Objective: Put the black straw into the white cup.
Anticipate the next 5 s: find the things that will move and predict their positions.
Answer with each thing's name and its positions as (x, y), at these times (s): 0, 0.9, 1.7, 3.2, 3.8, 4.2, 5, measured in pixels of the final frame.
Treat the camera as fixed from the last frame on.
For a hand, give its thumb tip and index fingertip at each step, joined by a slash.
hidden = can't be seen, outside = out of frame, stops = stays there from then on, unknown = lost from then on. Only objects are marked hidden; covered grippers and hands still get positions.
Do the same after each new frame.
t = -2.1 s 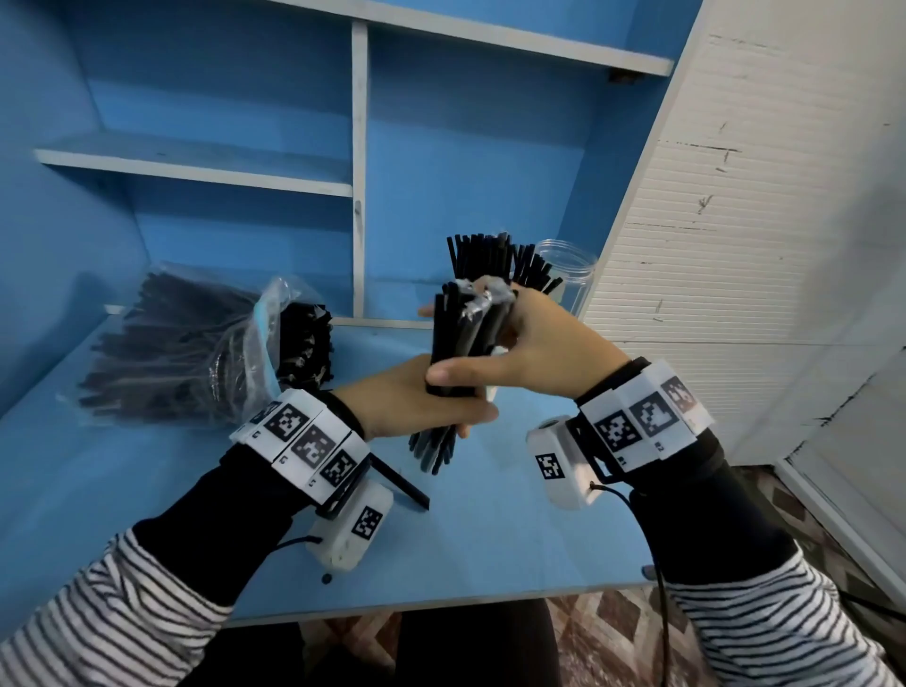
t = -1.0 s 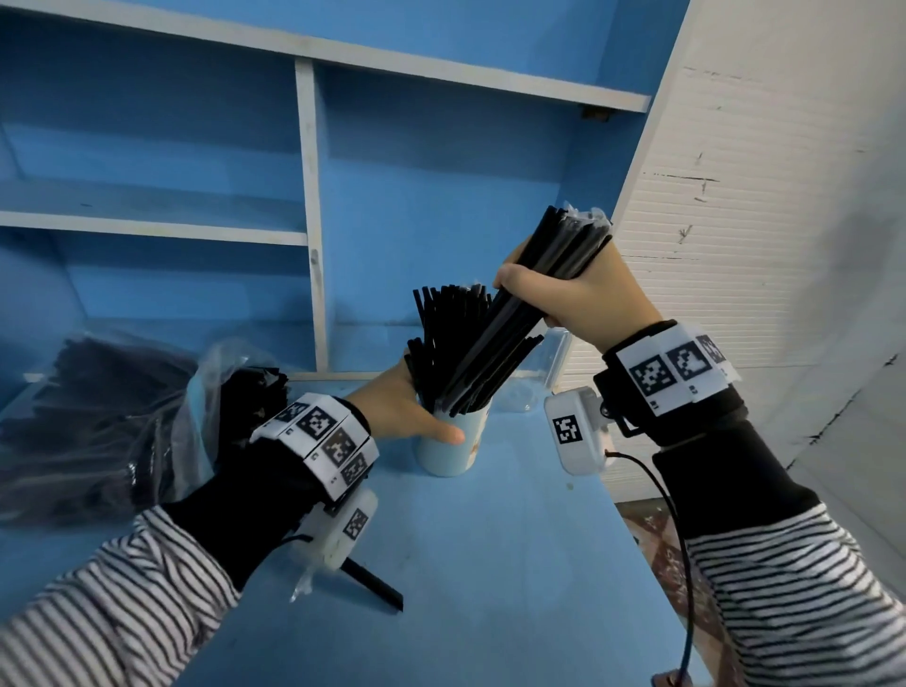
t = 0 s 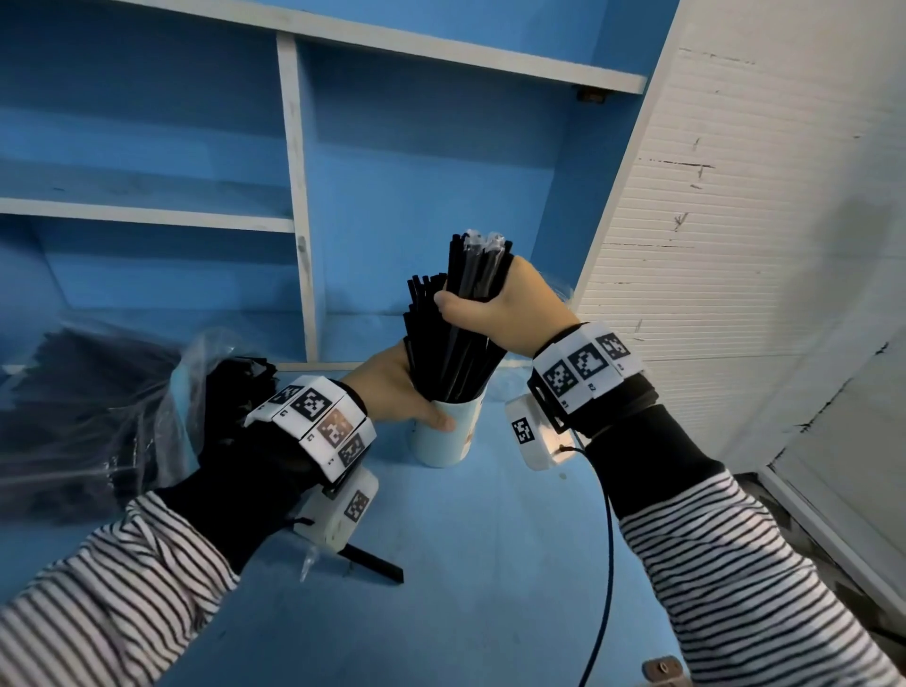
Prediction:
white cup: (446, 431) (445, 431) (447, 433) (425, 453) stops
plastic bag of black straws: (125, 422) (125, 422) (125, 422) (112, 431) (110, 426) (106, 426) (102, 428)
bundle of black straws, some wrapped: (469, 319) (456, 334) (457, 349) hidden hidden hidden hidden
few loose black straws: (368, 561) (368, 561) (368, 561) (282, 462) (255, 452) (261, 452) hidden
left hand: (452, 428)/(450, 369) (457, 424)/(447, 358) (455, 423)/(455, 356) (173, 429)/(187, 376) (164, 409)/(177, 350) (172, 410)/(180, 350) (170, 403)/(171, 345)
right hand: (432, 296)/(476, 304) (438, 271)/(430, 243) (451, 301)/(443, 260) (299, 455)/(281, 452) (225, 483)/(214, 445) (224, 487)/(219, 455) (264, 457)/(245, 434)

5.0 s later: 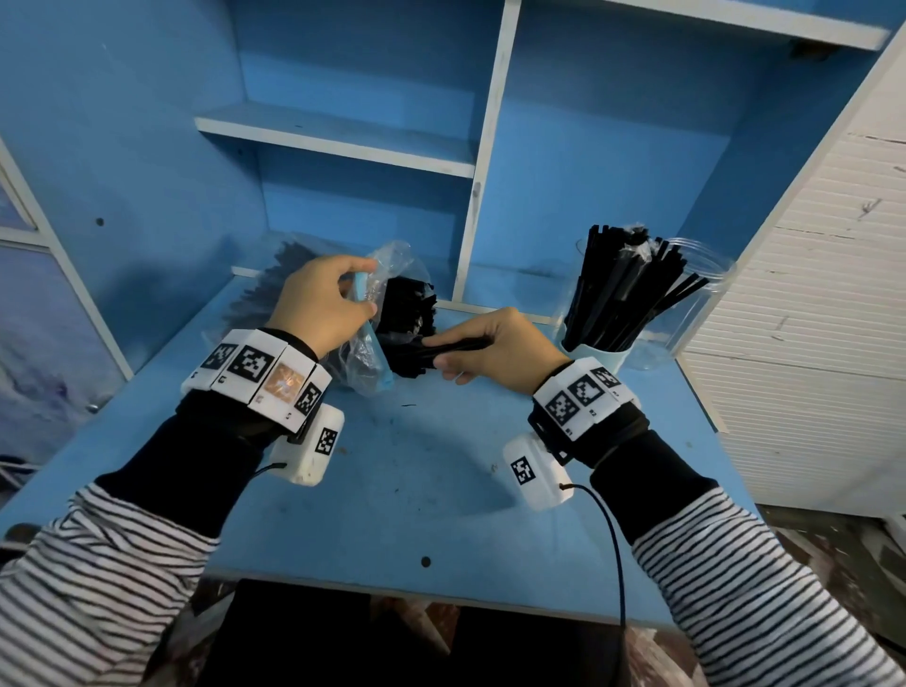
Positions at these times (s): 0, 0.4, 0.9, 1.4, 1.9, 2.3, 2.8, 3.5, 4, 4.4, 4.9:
bundle of black straws: (429, 348) (458, 353) (519, 335) (565, 285) (541, 363) (501, 328) (489, 324) (542, 335) (541, 357) (596, 375) (733, 243)
single black straw: hidden hidden hidden (593, 436) (593, 436) (593, 436) (526, 412) (630, 270) hidden hidden hidden
left hand: (370, 306)/(375, 260) (411, 297)/(407, 263) (516, 350)/(498, 353) (602, 288)/(572, 321) (578, 361)/(564, 372) (538, 317)/(529, 356) (522, 310)/(531, 338) (581, 339)/(565, 370) (573, 374)/(552, 399) (635, 425)/(584, 435) (609, 376)/(558, 324)
right hand: (440, 361)/(426, 341) (490, 364)/(477, 343) (553, 341)/(531, 321) (590, 182)/(601, 123) (548, 291)/(531, 266) (578, 309)/(579, 317) (521, 417)/(534, 427) (620, 235)/(582, 172) (560, 308)/(556, 246) (556, 356)/(580, 341) (711, 199)/(718, 228)

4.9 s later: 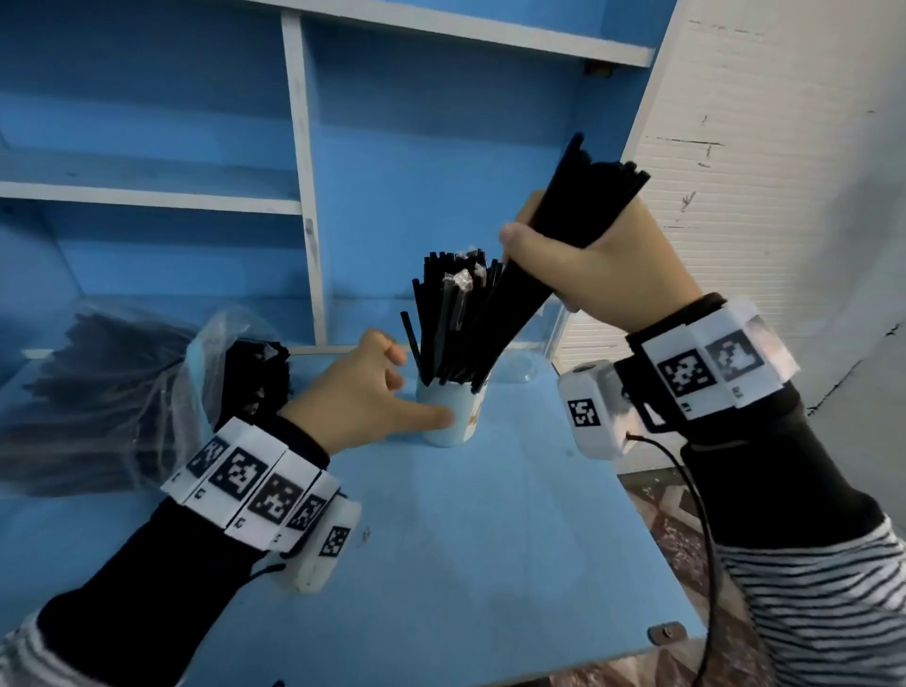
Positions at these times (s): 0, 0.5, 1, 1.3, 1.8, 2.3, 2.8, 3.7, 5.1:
white cup: (452, 412) (455, 408) (441, 425) (435, 428) (429, 438) (426, 440) (419, 438) (430, 436) (429, 438)
bundle of black straws: (535, 269) (513, 266) (521, 275) (522, 278) (536, 284) (477, 301) (475, 286) (453, 313) hidden
left hand: (460, 415)/(408, 364) (468, 390)/(456, 302) (467, 414)/(457, 339) (444, 399)/(438, 311) (444, 405)/(443, 338) (431, 386)/(445, 349) (454, 400)/(456, 331) (455, 402)/(449, 329) (426, 314)/(396, 270)
right hand: (506, 227)/(518, 256) (487, 221)/(500, 242) (497, 227)/(509, 252) (502, 227)/(515, 256) (514, 239)/(528, 268) (453, 259)/(462, 278) (446, 246)/(456, 265) (405, 313)/(422, 249) (487, 316)/(525, 251)

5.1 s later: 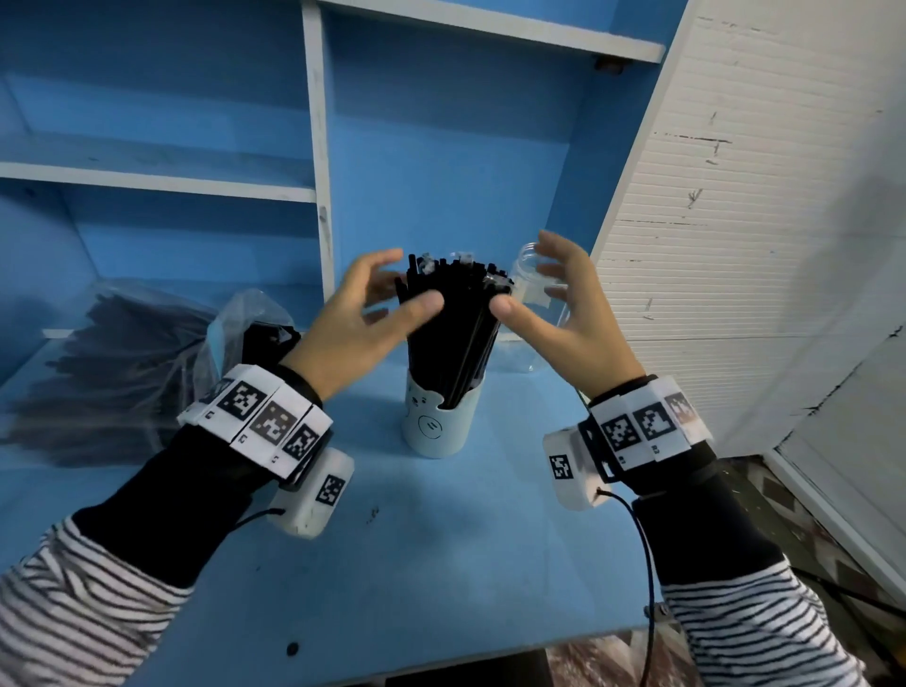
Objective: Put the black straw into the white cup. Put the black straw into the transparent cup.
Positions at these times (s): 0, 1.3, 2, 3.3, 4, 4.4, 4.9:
white cup: (439, 418) (427, 423) (390, 405) (402, 341) (379, 341) stops
transparent cup: hidden hidden (470, 305) (465, 303) (448, 363) (411, 363) (368, 370)
plastic bag of black straws: (144, 377) (144, 377) (144, 377) (144, 377) (144, 377) (167, 393) (159, 403)
left hand: (439, 298)/(409, 257) (500, 268)/(501, 270) (417, 337)/(334, 275) (424, 326)/(378, 288) (308, 317)/(317, 298) (236, 408)/(258, 328) (185, 380)/(211, 336)
right hand: (498, 301)/(535, 240) (419, 408)/(435, 354) (378, 389)/(401, 343) (454, 319)/(493, 312) (436, 375)/(484, 352) (402, 375)/(459, 348) (287, 382)/(299, 358)

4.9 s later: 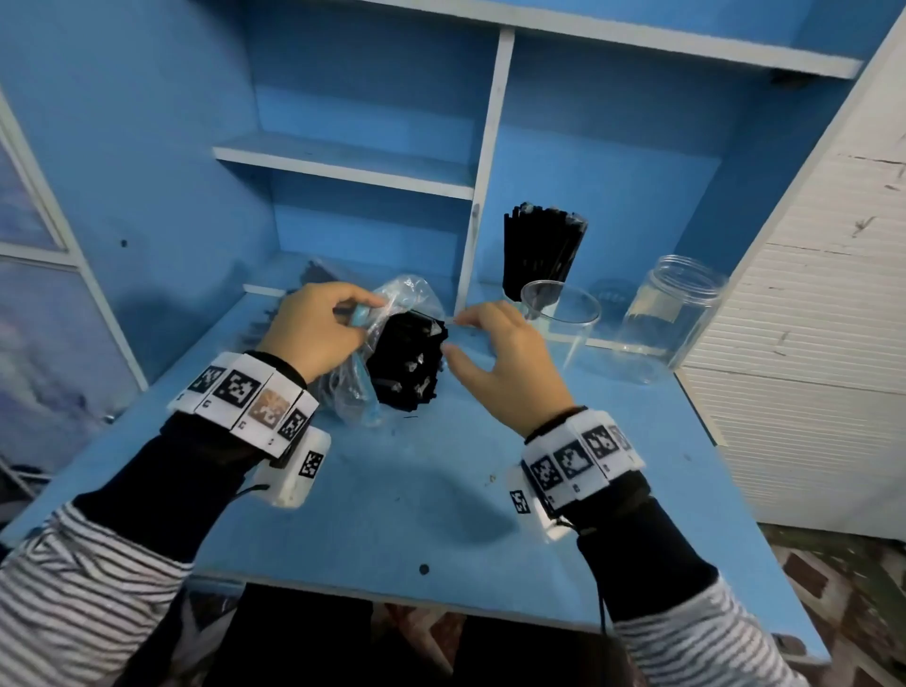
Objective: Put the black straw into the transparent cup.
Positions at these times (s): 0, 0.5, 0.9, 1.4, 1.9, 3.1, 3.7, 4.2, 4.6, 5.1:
bundle of black straws, some wrapped: hidden hidden (403, 318) (427, 310) (436, 311) (537, 274) (521, 374) (527, 354) (590, 328) (665, 208)
left hand: (361, 334)/(386, 301) (358, 309)/(380, 271) (355, 307)/(377, 267) (359, 303)/(375, 262) (409, 314)/(392, 274) (541, 295)/(538, 293) (565, 393)/(547, 389) (567, 380)/(541, 402) (611, 399)/(586, 369) (597, 349)/(554, 307)
right hand: (446, 346)/(456, 329) (382, 337)/(393, 316) (406, 329)/(380, 311) (439, 318)/(425, 298) (447, 317)/(436, 298) (542, 261)/(545, 209) (516, 324)/(508, 297) (515, 337)/(581, 248) (541, 324)/(550, 325) (631, 190)/(644, 204)

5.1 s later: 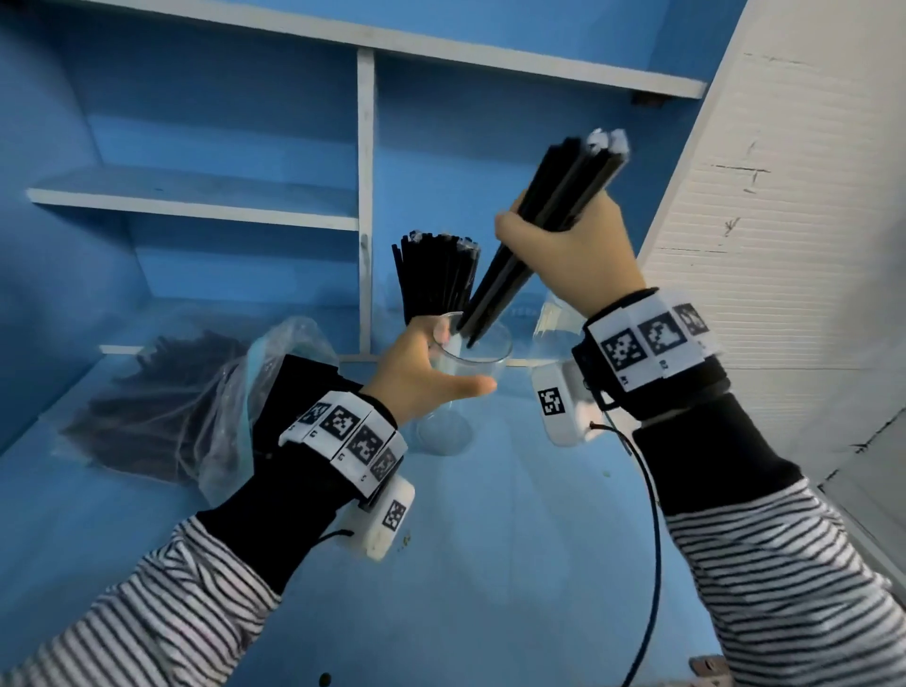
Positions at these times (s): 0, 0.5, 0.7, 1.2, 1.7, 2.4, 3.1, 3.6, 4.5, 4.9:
transparent cup: (457, 380) (473, 393) (472, 393) (466, 398) stops
plastic bag of black straws: (201, 408) (201, 408) (201, 408) (201, 408) (210, 413) (194, 416) (192, 413) (170, 416) (163, 422) (163, 422)
bundle of black straws, some wrapped: (538, 238) (475, 362) (469, 360) (459, 374) stops
bundle of black straws: hidden hidden hidden hidden hidden (282, 383) (296, 362) (302, 374) (385, 377) (450, 327)
left hand: (498, 384)/(454, 340) (507, 389)/(464, 331) (508, 389)/(465, 334) (474, 397)/(433, 322) (273, 405)/(286, 359) (222, 379)/(240, 335) (222, 369)/(235, 324) (312, 387)/(266, 337) (380, 406)/(384, 339) (450, 352)/(435, 355)
right hand: (504, 220)/(521, 232) (455, 336)/(476, 334) (464, 318)/(476, 317) (498, 293)/(508, 277) (326, 407)/(336, 365) (267, 392)/(252, 368) (293, 369)/(283, 353) (308, 385)/(280, 361) (413, 381)/(387, 366) (452, 278)/(445, 236)

